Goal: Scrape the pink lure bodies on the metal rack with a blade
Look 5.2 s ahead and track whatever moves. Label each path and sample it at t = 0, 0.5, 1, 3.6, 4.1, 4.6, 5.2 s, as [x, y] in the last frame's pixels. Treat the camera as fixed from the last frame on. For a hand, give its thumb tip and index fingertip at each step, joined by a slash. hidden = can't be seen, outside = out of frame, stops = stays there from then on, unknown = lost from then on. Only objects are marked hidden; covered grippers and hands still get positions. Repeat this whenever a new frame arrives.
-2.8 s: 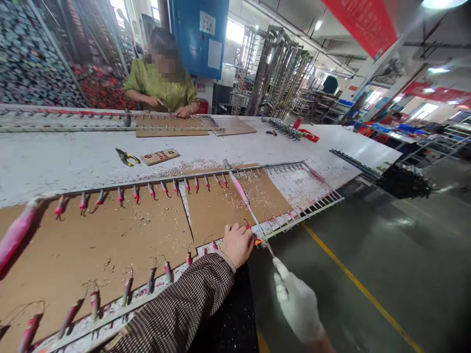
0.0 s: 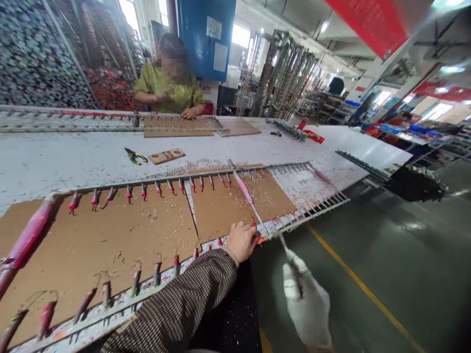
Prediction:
bent metal scraping tool: [289, 257] [309, 261] [290, 260] [282, 262] [311, 263] [299, 258] [285, 252]
right hand: [286, 270]/[288, 255] [302, 276]/[296, 255] [284, 276]/[279, 262] [281, 277]/[283, 260] [293, 274]/[293, 256] unknown

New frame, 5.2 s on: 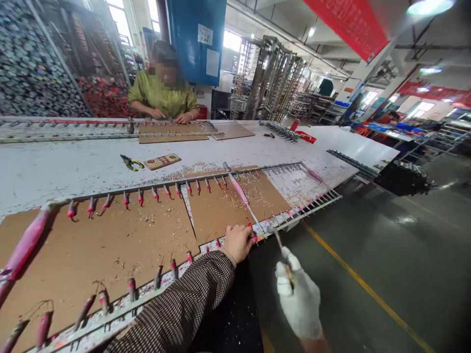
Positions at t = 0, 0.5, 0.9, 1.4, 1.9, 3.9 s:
bent metal scraping tool: [283, 253] [294, 257] [283, 256] [270, 261] [291, 253] [284, 261]
right hand: [281, 271]/[282, 253] [285, 272]/[288, 254] [282, 270]/[281, 254] [279, 271]/[275, 255] [287, 271]/[289, 255] [281, 280]/[273, 272]

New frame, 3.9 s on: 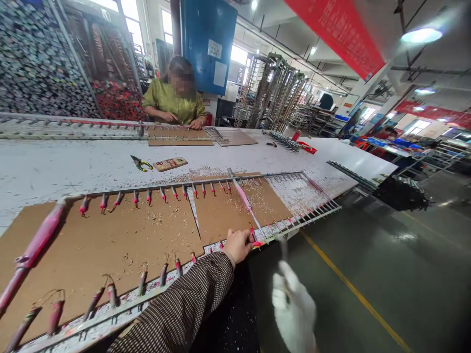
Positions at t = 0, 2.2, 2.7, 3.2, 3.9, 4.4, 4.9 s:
bent metal scraping tool: [285, 262] [281, 260] [306, 266] [291, 265] [285, 260] [296, 259] [293, 268]
right hand: [282, 280]/[274, 272] [279, 281]/[281, 265] [288, 287]/[285, 270] [279, 283]/[278, 266] [280, 277]/[284, 260] [283, 277]/[290, 259] unknown

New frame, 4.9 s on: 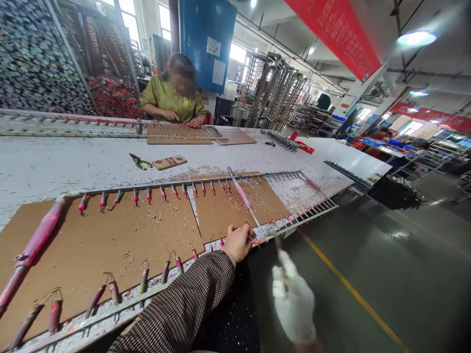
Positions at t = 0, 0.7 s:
bent metal scraping tool: [292, 264] [289, 274]
left hand: [249, 243]/[251, 237] [259, 235]/[251, 234]

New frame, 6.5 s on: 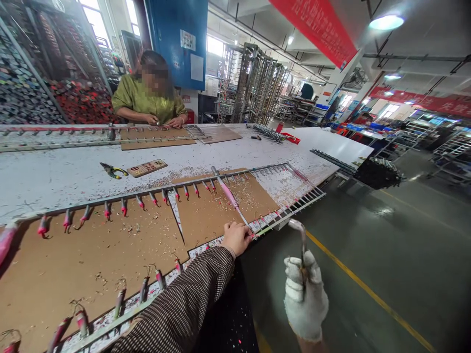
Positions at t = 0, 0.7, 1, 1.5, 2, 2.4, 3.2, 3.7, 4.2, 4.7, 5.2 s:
bent metal scraping tool: hidden [284, 243] [265, 254] [291, 241] [300, 246] [289, 242] [271, 241] [267, 248] [289, 236] [286, 237] [269, 247]

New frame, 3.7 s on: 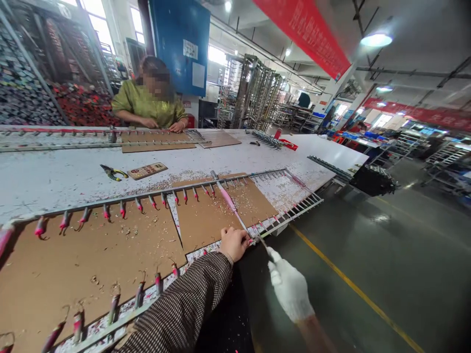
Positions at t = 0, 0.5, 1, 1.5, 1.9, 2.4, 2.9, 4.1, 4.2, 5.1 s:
bent metal scraping tool: [266, 249] [288, 237] [285, 238] [268, 248] [274, 246] [292, 236] [268, 244] [268, 250] [280, 246] [278, 250]
left hand: [248, 238]/[248, 240] [248, 237]/[248, 239] [248, 238]/[248, 239] [248, 238]/[248, 240] [248, 238]/[248, 239] [248, 237]/[248, 239] [248, 238]/[248, 239] [248, 236]/[247, 239] [248, 236]/[247, 239] [244, 236]/[247, 230]
right hand: [276, 259]/[271, 244] [287, 258]/[286, 240] [286, 257]/[284, 240] [279, 255]/[273, 242] [281, 256]/[276, 241] [287, 257]/[288, 240] [281, 257]/[277, 242] [279, 262]/[274, 248] [283, 261]/[280, 246] [280, 262]/[278, 249]

